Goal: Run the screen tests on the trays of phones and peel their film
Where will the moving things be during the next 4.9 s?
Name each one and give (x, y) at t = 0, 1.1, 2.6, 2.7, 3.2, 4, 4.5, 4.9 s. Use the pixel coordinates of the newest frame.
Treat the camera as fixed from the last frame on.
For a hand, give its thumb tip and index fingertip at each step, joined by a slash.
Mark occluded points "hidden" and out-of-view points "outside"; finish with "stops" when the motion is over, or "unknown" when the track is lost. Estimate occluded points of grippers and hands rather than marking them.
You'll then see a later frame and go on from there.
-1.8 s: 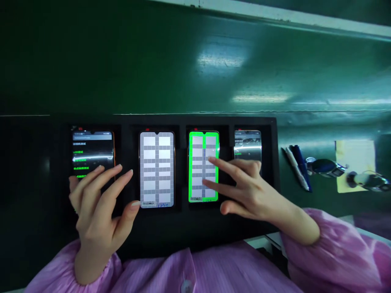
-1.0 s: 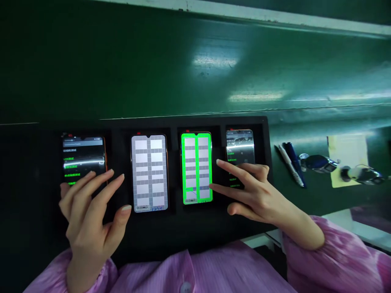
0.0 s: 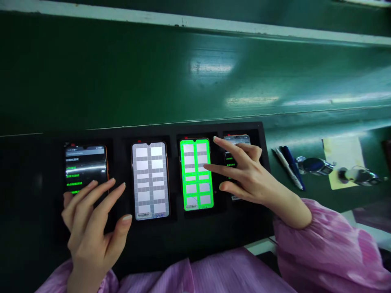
black foam tray of four phones: (164, 187) (173, 191) (169, 192) (168, 191) (165, 189) (166, 189) (167, 191) (170, 190)
left hand: (126, 210)/(122, 185) (56, 212)/(38, 185) (62, 209)/(54, 185) stops
right hand: (217, 189)/(204, 167) (161, 173)/(155, 155) (162, 239)/(159, 213) (156, 239)/(154, 213) (141, 212)/(141, 192) (149, 157)/(145, 145) (161, 232)/(157, 203) (144, 232)/(143, 202)

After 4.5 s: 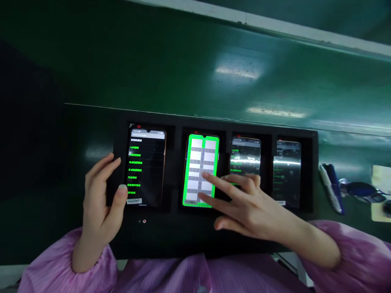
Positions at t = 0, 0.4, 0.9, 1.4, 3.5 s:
black foam tray of four phones: (221, 186) (227, 187) (224, 185) (226, 186) (296, 208)
left hand: (123, 183)/(119, 158) (122, 183)/(118, 159) (124, 183)/(119, 159) (123, 183)/(118, 158) (144, 203)/(140, 189)
right hand: (213, 224)/(201, 196) (194, 220)/(187, 192) (230, 210)/(215, 185) (199, 193)/(190, 172) (355, 239)/(334, 204)

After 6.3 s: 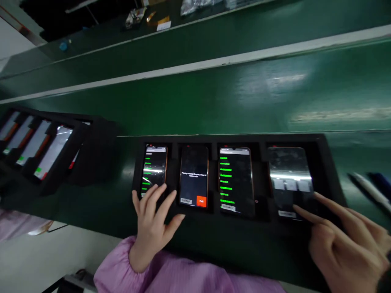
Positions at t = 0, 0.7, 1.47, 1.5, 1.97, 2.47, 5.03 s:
left hand: (177, 209)/(175, 193) (237, 223)/(231, 199) (208, 210)/(213, 196) (208, 211)/(213, 197) (207, 210)/(210, 198) (206, 219)/(211, 211) (163, 253)/(158, 217)
right hand: (319, 220)/(295, 207) (323, 218)/(302, 203) (352, 242)/(315, 214) (349, 242)/(313, 214) (337, 243)/(303, 217) (347, 239)/(300, 208) unknown

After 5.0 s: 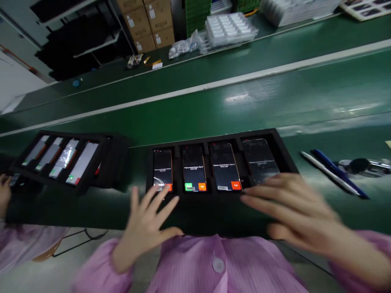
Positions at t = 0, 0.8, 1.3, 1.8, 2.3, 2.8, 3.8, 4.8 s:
left hand: (178, 223)/(172, 197) (151, 201)/(148, 188) (159, 174)/(156, 163) (193, 154)/(188, 149) (154, 160)/(151, 157) (157, 160)/(153, 155) (157, 166)/(153, 159) (159, 169)/(158, 162)

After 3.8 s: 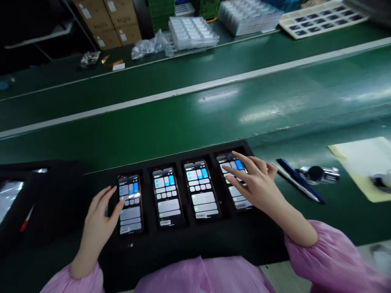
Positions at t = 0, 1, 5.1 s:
black foam tray of four phones: (12, 199) (12, 199) (174, 204)
left hand: (122, 198)/(118, 186) (125, 200)/(125, 189) (51, 201)/(67, 185)
right hand: (233, 174)/(229, 168) (194, 182)/(191, 175) (265, 147)/(246, 136)

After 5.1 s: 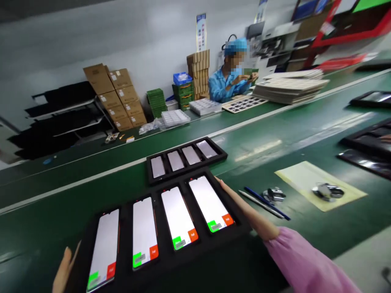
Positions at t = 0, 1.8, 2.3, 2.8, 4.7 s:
clear screen film: (208, 203) (208, 203) (210, 197) (213, 192) hidden
left hand: (74, 235)/(81, 228) (204, 229)/(205, 222) unknown
right hand: (216, 180)/(209, 175) (250, 244)/(252, 255) unknown

